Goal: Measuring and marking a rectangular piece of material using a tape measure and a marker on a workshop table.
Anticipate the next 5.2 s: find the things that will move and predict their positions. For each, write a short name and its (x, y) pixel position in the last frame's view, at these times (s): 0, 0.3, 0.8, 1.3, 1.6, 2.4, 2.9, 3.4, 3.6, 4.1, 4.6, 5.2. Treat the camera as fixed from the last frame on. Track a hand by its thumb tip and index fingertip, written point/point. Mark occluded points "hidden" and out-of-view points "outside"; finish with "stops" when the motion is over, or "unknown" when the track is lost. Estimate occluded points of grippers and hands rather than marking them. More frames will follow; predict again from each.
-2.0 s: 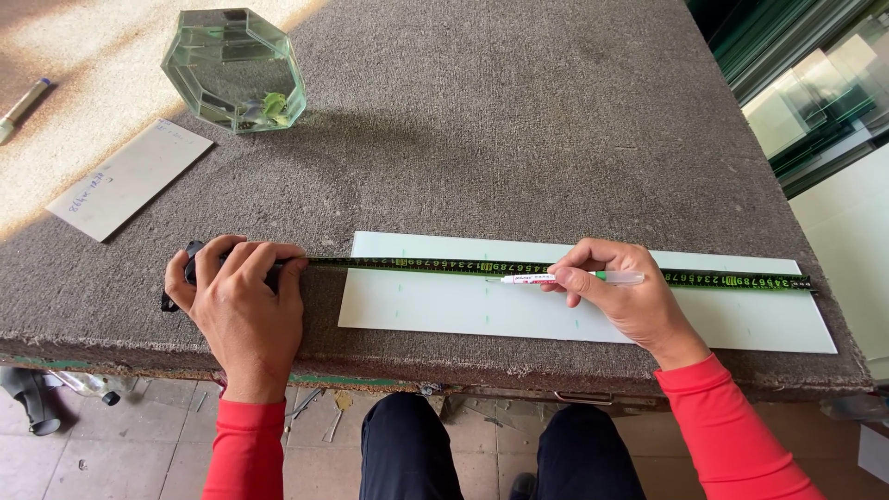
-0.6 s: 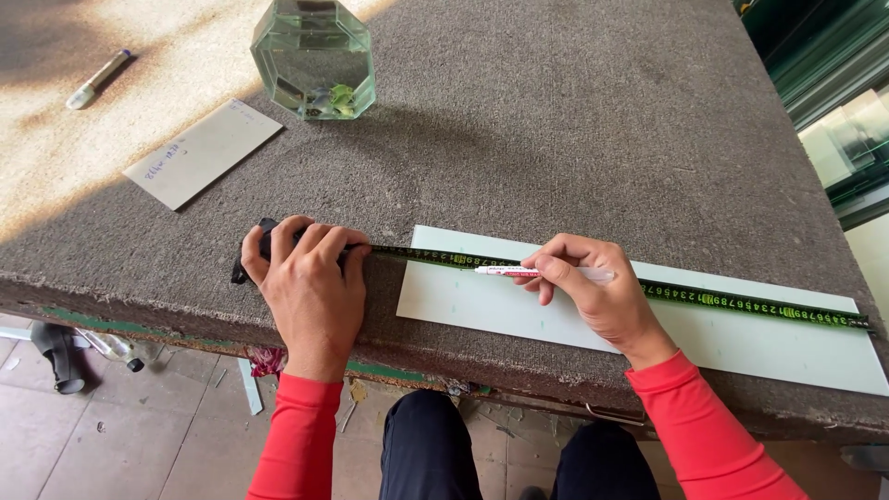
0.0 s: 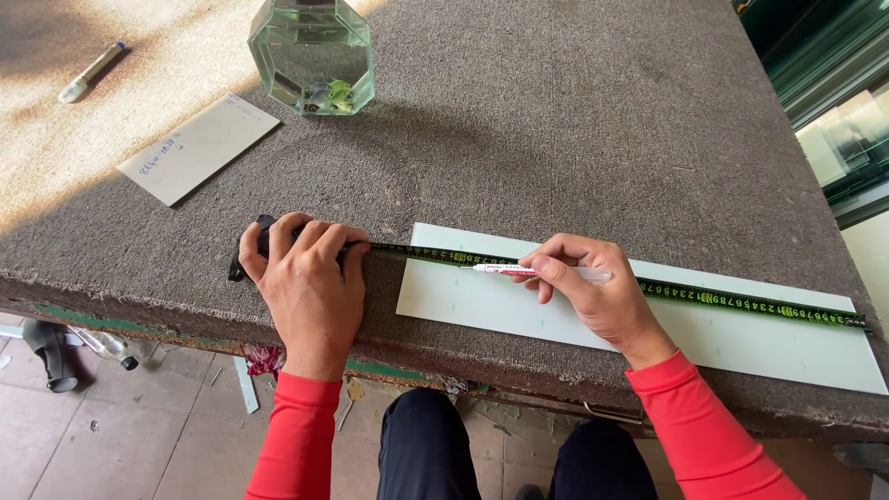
white and red marker pen: (536, 271) (535, 272) (538, 270) (705, 283) (725, 305) (723, 306) (721, 306) (723, 306) (738, 300) (825, 320) (815, 317) (811, 319)
left hand: (367, 247)/(360, 248) (367, 246)/(360, 247) (368, 247)/(361, 247) (360, 242)/(366, 246) (363, 244)/(365, 246) (356, 245)/(356, 249) (356, 245)/(356, 250) (356, 244)/(356, 249) (355, 245)/(356, 247) (342, 239)/(341, 241) stops
right hand: (532, 260)/(520, 268) (530, 262)/(518, 269) (537, 259)/(522, 266) (707, 269)/(694, 281) (722, 293)/(728, 311) (714, 299)/(714, 310) (714, 299)/(716, 313) (716, 298)/(718, 312) (736, 289)/(739, 306) (826, 301)/(822, 325) (809, 306)/(804, 320) (805, 305)/(804, 322)

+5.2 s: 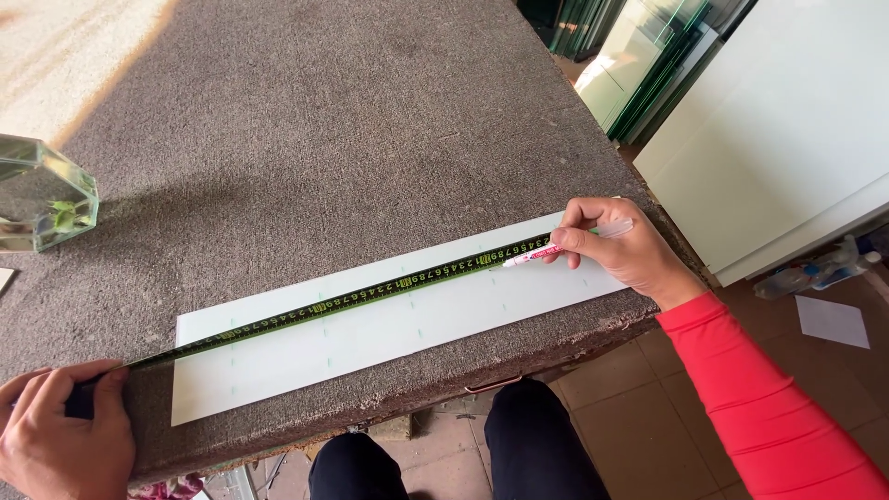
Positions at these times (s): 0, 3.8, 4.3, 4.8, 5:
black and green tape measure: (58, 403) hidden hidden (75, 384) (93, 386)
white and red marker pen: (563, 246) (641, 224) (639, 224) (643, 218) (660, 187)
right hand: (551, 235)/(560, 250) (625, 207)/(640, 225) (625, 208)/(638, 225) (633, 202)/(648, 220) (660, 168)/(672, 190)

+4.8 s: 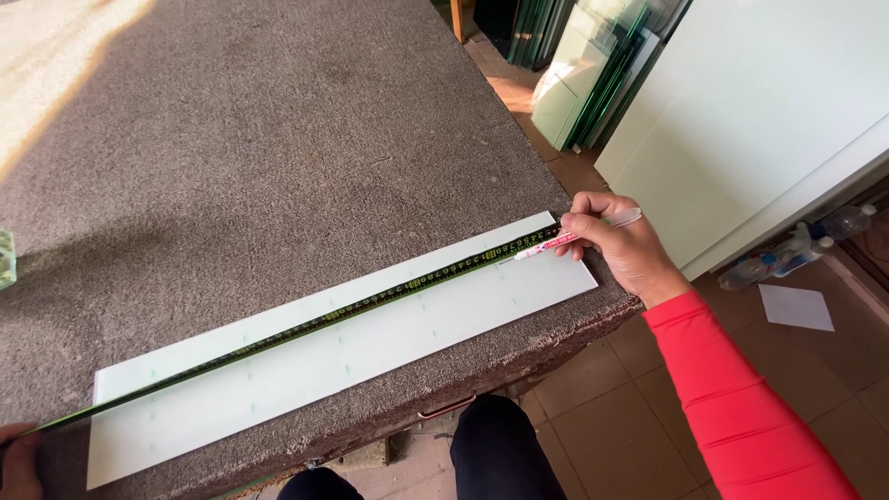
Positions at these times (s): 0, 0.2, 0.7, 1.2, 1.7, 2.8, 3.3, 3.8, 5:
black and green tape measure: (6, 453) outside outside outside outside outside outside outside outside
white and red marker pen: (574, 236) (585, 204) (578, 208) (583, 211) (581, 213) (581, 213) (580, 212) (579, 211) (581, 222)
left hand: (33, 426)/(33, 420) (37, 426)/(36, 422) (34, 436)/(36, 436) (41, 433)/(31, 438) (37, 434)/(32, 439) (35, 434)/(30, 439) (36, 434)/(28, 441) (38, 433)/(29, 438) (47, 465)/(22, 469)
right hand: (562, 220)/(579, 238) (583, 186)/(597, 207) (579, 189)/(584, 199) (585, 191)/(591, 205) (584, 192)/(589, 208) (582, 192)/(589, 209) (583, 192)/(588, 208) (583, 190)/(587, 205) (584, 199)/(586, 220)

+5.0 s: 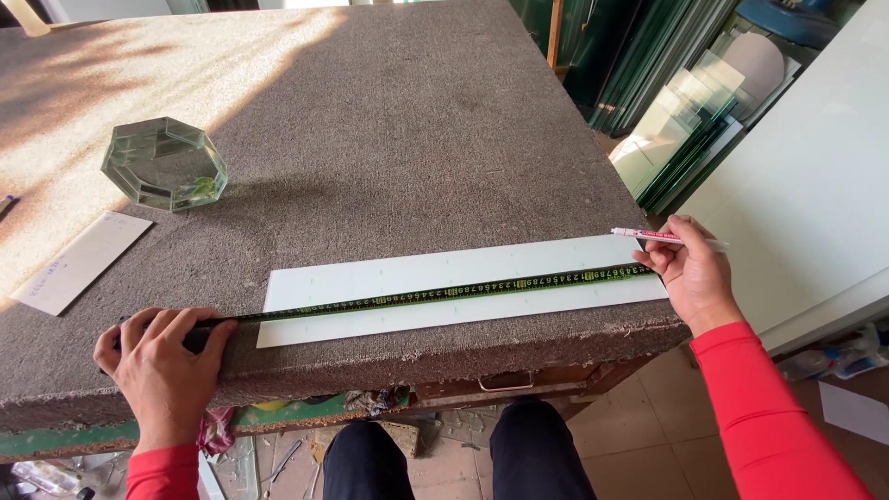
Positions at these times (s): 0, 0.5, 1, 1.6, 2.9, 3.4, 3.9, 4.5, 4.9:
white and red marker pen: (664, 237) (667, 250) (600, 272) (546, 276) (511, 280) (512, 281) (511, 281) (448, 280) (437, 289)
right hand: (670, 219)/(669, 236) (672, 230)/(674, 251) (596, 257)/(598, 271) (538, 264)/(540, 280) (500, 274)/(511, 286) (500, 275)/(511, 288) (499, 275)/(511, 288) (442, 277)/(439, 282) (428, 284)/(432, 297)

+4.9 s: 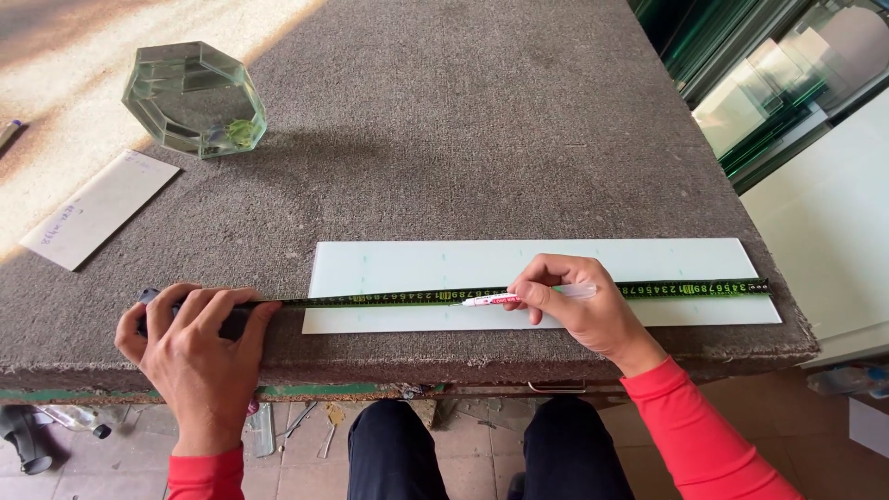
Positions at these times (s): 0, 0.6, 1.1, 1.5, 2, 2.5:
white and red marker pen: (524, 296) (519, 298) (519, 299) (443, 293) (425, 299) (428, 300)
right hand: (515, 289)/(516, 304) (511, 293)/(512, 305) (513, 291)/(514, 307) (437, 287)/(436, 298) (416, 293)/(415, 304) (418, 295)/(418, 301)

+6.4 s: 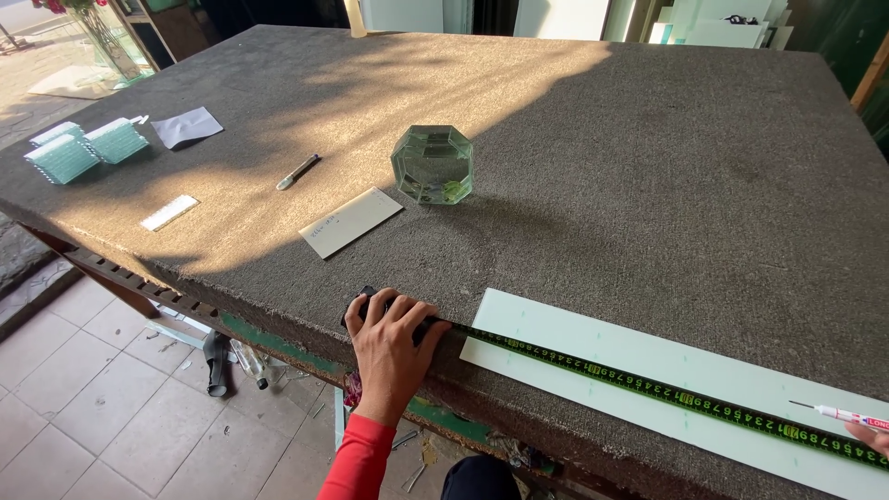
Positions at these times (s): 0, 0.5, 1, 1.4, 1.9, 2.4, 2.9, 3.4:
white and red marker pen: hidden hidden (861, 432) (865, 434) (868, 436) (867, 434) outside outside

